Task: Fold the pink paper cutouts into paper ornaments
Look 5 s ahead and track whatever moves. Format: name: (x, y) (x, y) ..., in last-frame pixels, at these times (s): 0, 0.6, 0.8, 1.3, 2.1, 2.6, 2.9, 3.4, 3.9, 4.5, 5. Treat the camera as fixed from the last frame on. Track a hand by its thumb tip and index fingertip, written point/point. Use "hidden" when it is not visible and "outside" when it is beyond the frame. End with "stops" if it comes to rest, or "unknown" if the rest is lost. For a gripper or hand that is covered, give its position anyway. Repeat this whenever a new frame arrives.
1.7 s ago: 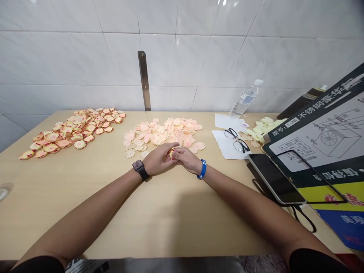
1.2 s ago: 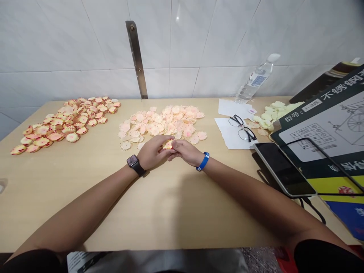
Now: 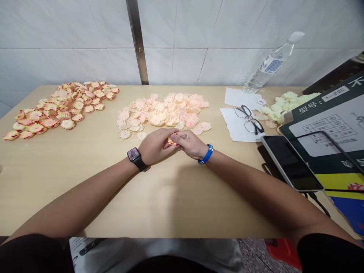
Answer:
stack of red-edged yellow paper flower cutouts: (171, 140) (173, 137) (173, 140) (171, 140) (171, 140) (172, 136) (169, 132) (167, 134) (167, 136) (164, 135) (164, 129)
left hand: (180, 146)/(180, 133) (178, 144)/(181, 129) (182, 153)/(181, 128) (181, 147)/(179, 132) (182, 152)/(181, 131) (180, 146)/(180, 129) (178, 141)/(173, 126) (175, 135)/(173, 137) (175, 138)/(176, 135) (172, 127)/(169, 135) (169, 125)/(168, 124)
right hand: (170, 136)/(169, 148) (177, 135)/(169, 141) (171, 139)/(169, 144) (172, 135)/(171, 145) (169, 138)/(167, 144) (175, 134)/(168, 140) (173, 129)/(171, 132) (173, 133)/(170, 134) (175, 132)/(168, 134) (182, 128)/(171, 127) (181, 128)/(171, 126)

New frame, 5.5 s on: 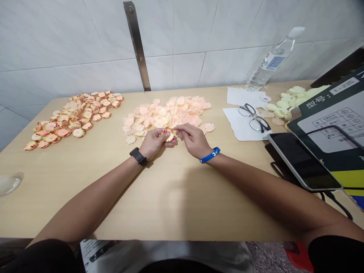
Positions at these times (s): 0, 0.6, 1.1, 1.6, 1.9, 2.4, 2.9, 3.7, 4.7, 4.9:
left hand: (176, 132)/(173, 137) (171, 127)/(169, 138) (177, 132)/(171, 140) (174, 132)/(170, 135) (177, 133)/(172, 139) (174, 132)/(172, 137) (181, 138)/(175, 143) stops
right hand: (183, 131)/(173, 131) (184, 132)/(173, 130) (184, 132)/(173, 131) (185, 132)/(173, 130) (184, 133)/(173, 131) (185, 133)/(173, 130) (184, 133)/(173, 131) (182, 131)/(174, 132) (177, 137)/(172, 139) (178, 136)/(172, 138)

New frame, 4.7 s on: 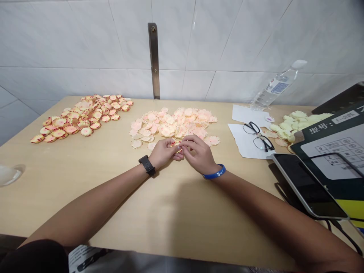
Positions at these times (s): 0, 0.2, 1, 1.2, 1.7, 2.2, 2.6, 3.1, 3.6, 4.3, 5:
stack of red-edged yellow paper flower cutouts: (176, 146) (178, 146) (177, 148) (176, 149) (177, 149) (175, 146) (173, 146) (176, 146) (171, 140) (176, 147) (175, 147)
left hand: (185, 146)/(178, 147) (186, 145)/(182, 146) (181, 143)/(178, 151) (181, 144)/(179, 153) (187, 150)/(179, 151) (186, 151)/(174, 148) (188, 154)/(180, 147) (181, 139)/(177, 147) (175, 135)/(173, 144) (184, 146)/(178, 148) (184, 148)/(171, 146)
right hand: (184, 146)/(178, 147) (185, 145)/(179, 146) (179, 148)/(184, 149) (177, 147)/(189, 154) (181, 148)/(186, 156) (184, 145)/(182, 149) (181, 147)/(176, 148) (185, 146)/(181, 150) (190, 150)/(183, 153) (192, 140)/(184, 135) (184, 146)/(177, 146)

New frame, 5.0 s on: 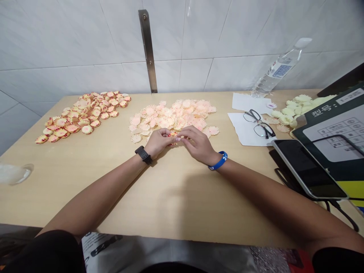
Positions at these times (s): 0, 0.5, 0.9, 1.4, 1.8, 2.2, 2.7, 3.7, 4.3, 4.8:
pale pink paper flower cutout: hidden hidden hidden (181, 133) (188, 131) hidden hidden hidden hidden hidden
pale pink paper flower cutout: hidden hidden hidden hidden hidden hidden hidden (176, 138) (187, 134) hidden
left hand: (183, 140)/(171, 139) (179, 132)/(173, 139) (180, 132)/(174, 140) (179, 128)/(172, 139) (175, 128)/(171, 134) (176, 129)/(173, 133) (182, 136)/(170, 137) (178, 129)/(174, 141) (177, 135)/(176, 135) (183, 139)/(177, 140)
right hand: (183, 138)/(176, 138) (184, 136)/(179, 140) (179, 138)/(179, 139) (184, 132)/(185, 136) (191, 127)/(186, 127) (195, 134)/(184, 135) (187, 136)/(179, 136) (182, 142)/(177, 147) (191, 128)/(182, 120) (188, 140)/(181, 143)

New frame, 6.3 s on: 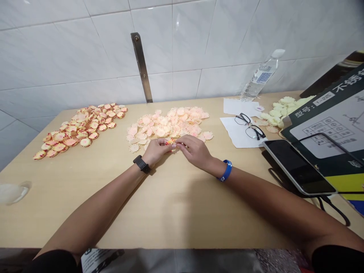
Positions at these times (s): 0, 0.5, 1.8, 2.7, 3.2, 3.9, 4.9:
stack of red-edged yellow paper flower cutouts: (171, 143) (175, 147) (167, 142) (172, 145) (172, 145) (170, 143) (177, 147)
left hand: (180, 146)/(171, 148) (180, 144)/(176, 152) (171, 134)/(167, 144) (176, 139)/(170, 145) (177, 142)/(173, 144) stops
right hand: (178, 144)/(173, 144) (179, 142)/(176, 146) (178, 151)/(174, 148) (188, 129)/(188, 123) (188, 132)/(182, 128) (171, 150)/(174, 148) (178, 144)/(181, 148)

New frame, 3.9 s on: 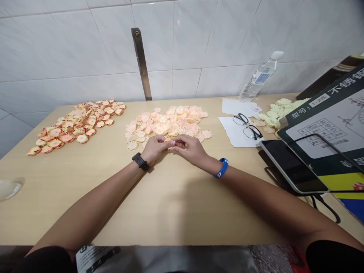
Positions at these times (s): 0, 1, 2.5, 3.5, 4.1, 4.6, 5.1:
stack of red-edged yellow paper flower cutouts: (169, 142) (176, 145) (173, 142) (166, 135) (153, 131) (52, 212) (61, 258)
left hand: (178, 143)/(166, 145) (177, 143)/(174, 145) (172, 141)/(170, 139) (165, 136)/(163, 132) (154, 128)/(152, 124) (62, 205)/(52, 198) (68, 247)/(68, 239)
right hand: (170, 148)/(173, 146) (177, 142)/(180, 146) (176, 141)/(178, 145) (188, 135)/(178, 134) (179, 149)/(169, 148) (167, 153)/(167, 142) (150, 154)/(146, 147)

